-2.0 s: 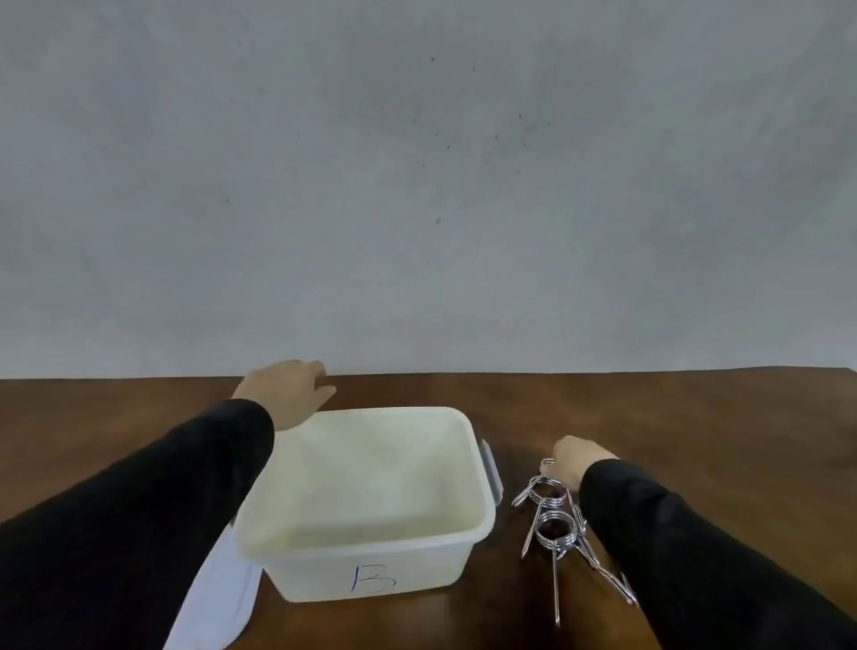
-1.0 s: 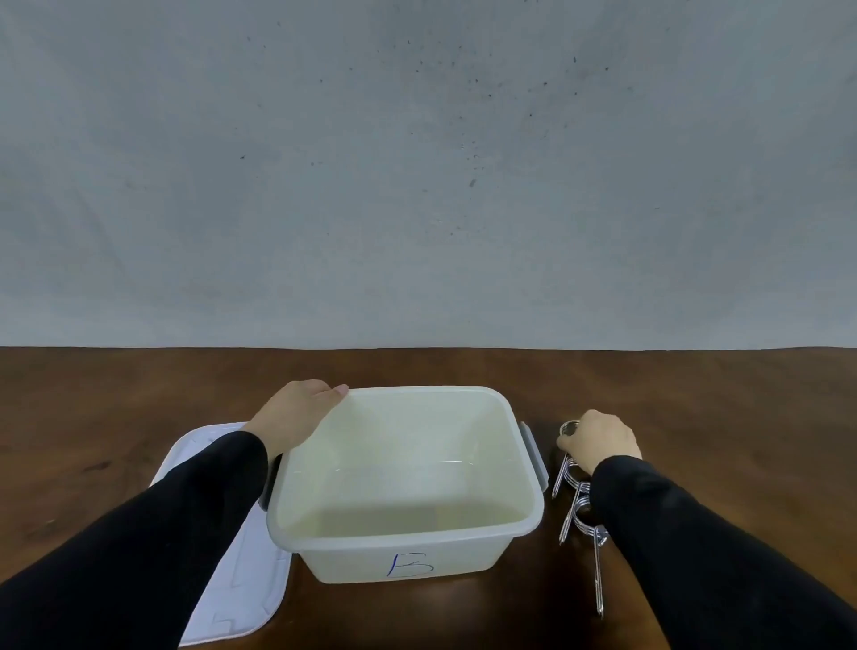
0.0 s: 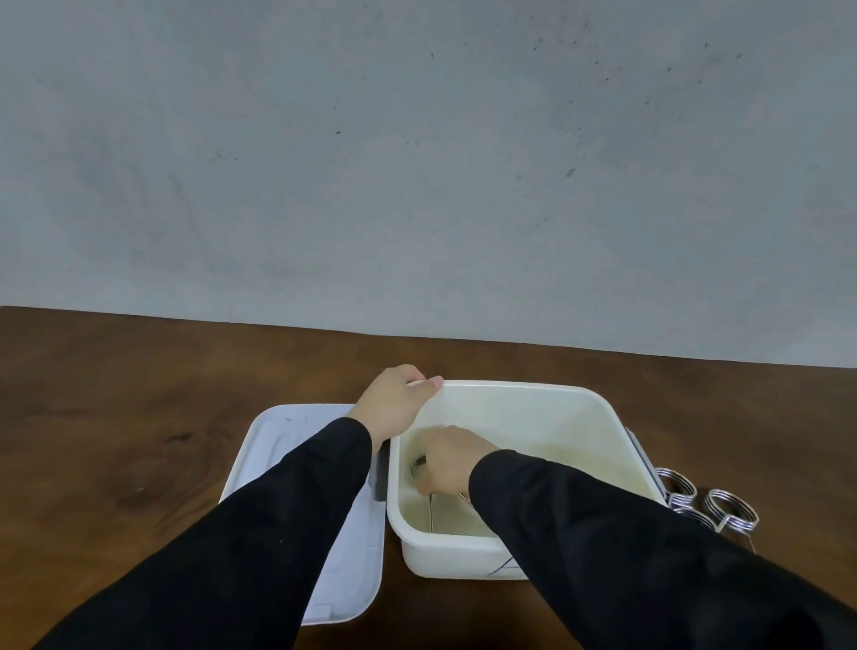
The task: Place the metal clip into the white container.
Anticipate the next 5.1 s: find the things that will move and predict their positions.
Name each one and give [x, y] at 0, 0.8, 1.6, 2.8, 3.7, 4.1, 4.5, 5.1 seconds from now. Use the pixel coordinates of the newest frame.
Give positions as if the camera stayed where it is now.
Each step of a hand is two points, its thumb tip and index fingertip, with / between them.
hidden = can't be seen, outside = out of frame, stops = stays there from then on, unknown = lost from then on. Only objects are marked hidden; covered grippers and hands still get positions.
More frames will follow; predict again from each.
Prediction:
metal spring clip: [732, 520] [732, 520] hidden hidden hidden [707, 499] [705, 389] [433, 466]
metal spring clip: [675, 492] [675, 492] [663, 492] [685, 482] [664, 476] stops
right hand: [423, 480]/[428, 468] [659, 421]/[682, 441] [650, 489]/[673, 489] [667, 470]/[684, 492] [682, 451]/[701, 472] [714, 487]/[717, 492] [702, 374]/[708, 395] [426, 466]/[442, 465]

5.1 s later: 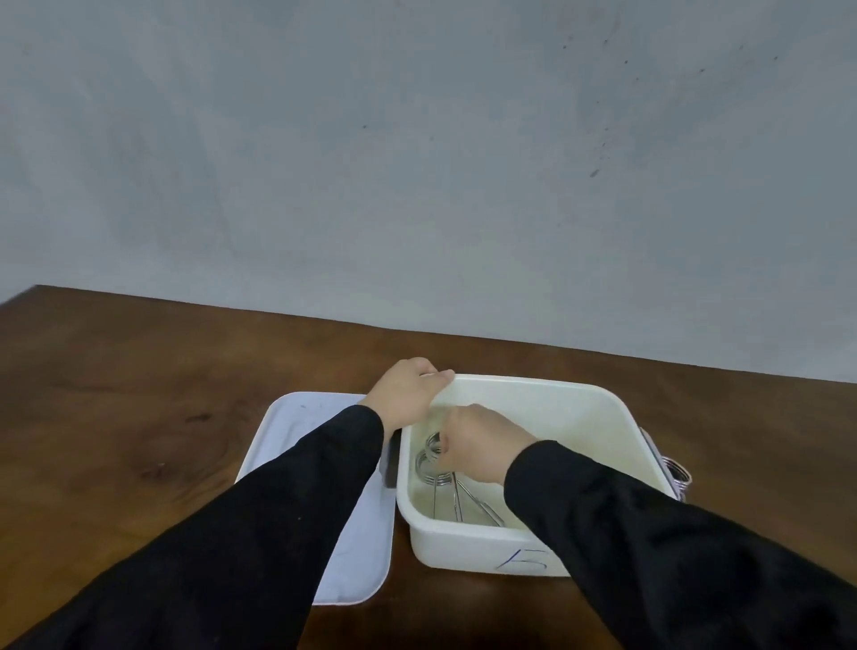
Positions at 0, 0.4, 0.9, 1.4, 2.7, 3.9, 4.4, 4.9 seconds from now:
metal spring clip: [676, 476] [676, 476] [676, 476] [676, 476] [671, 325] [542, 487] stops
metal spring clip: [687, 539] [687, 539] [687, 539] [687, 539] [687, 539] [687, 539] [683, 526] [582, 401]
right hand: [437, 458]/[454, 457] [426, 464]/[430, 460] [448, 414]/[467, 431] [675, 454]/[692, 459] [657, 311]/[678, 338] [664, 411]/[675, 431] [662, 526]/[686, 527] [563, 399]/[601, 412]

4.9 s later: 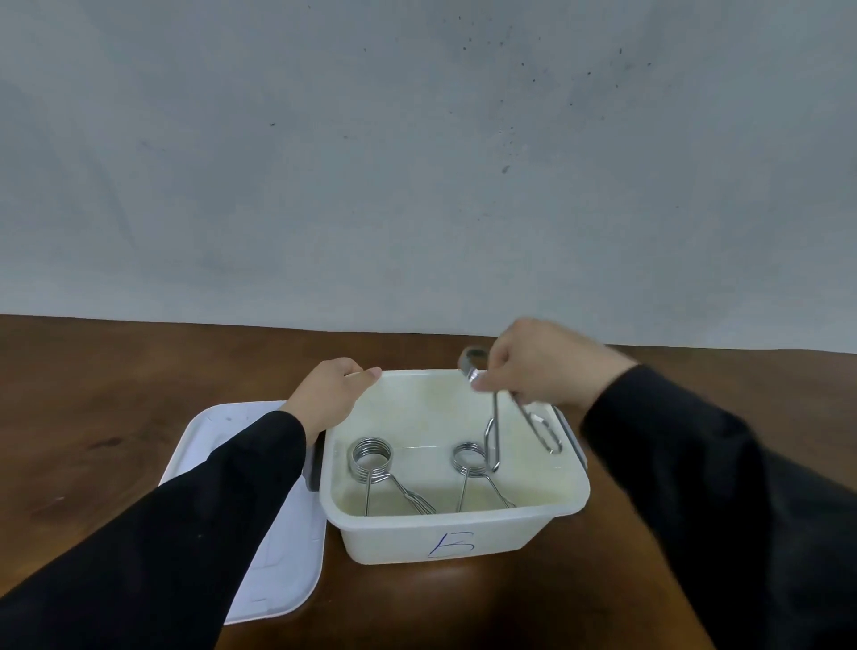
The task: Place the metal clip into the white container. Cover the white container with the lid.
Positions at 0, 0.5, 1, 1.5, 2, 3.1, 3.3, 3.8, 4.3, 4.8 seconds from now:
metal spring clip: [493, 385] [474, 459] [474, 457] [477, 463] [477, 463] [477, 463] hidden hidden hidden hidden
pale plastic container lid: [270, 509] [270, 509] [270, 509] [270, 509] [234, 504] [483, 378] [476, 416] [452, 440] [453, 448] [454, 449]
left hand: [378, 366]/[367, 389] [376, 364]/[362, 390] [376, 363]/[362, 388] [340, 343]/[347, 360] [308, 562]/[303, 559] [300, 253]/[333, 282] [378, 357]/[377, 338] [356, 391]/[348, 377] [364, 446]/[353, 433] [351, 436]/[331, 390]
right hand: [476, 385]/[510, 394] [462, 451]/[480, 440] [448, 456]/[478, 445] [449, 407]/[480, 434] [383, 620]/[412, 637] [611, 361]/[615, 324] [591, 395]/[578, 379] [544, 408]/[534, 428] [546, 411]/[545, 444] [547, 438]/[557, 404]

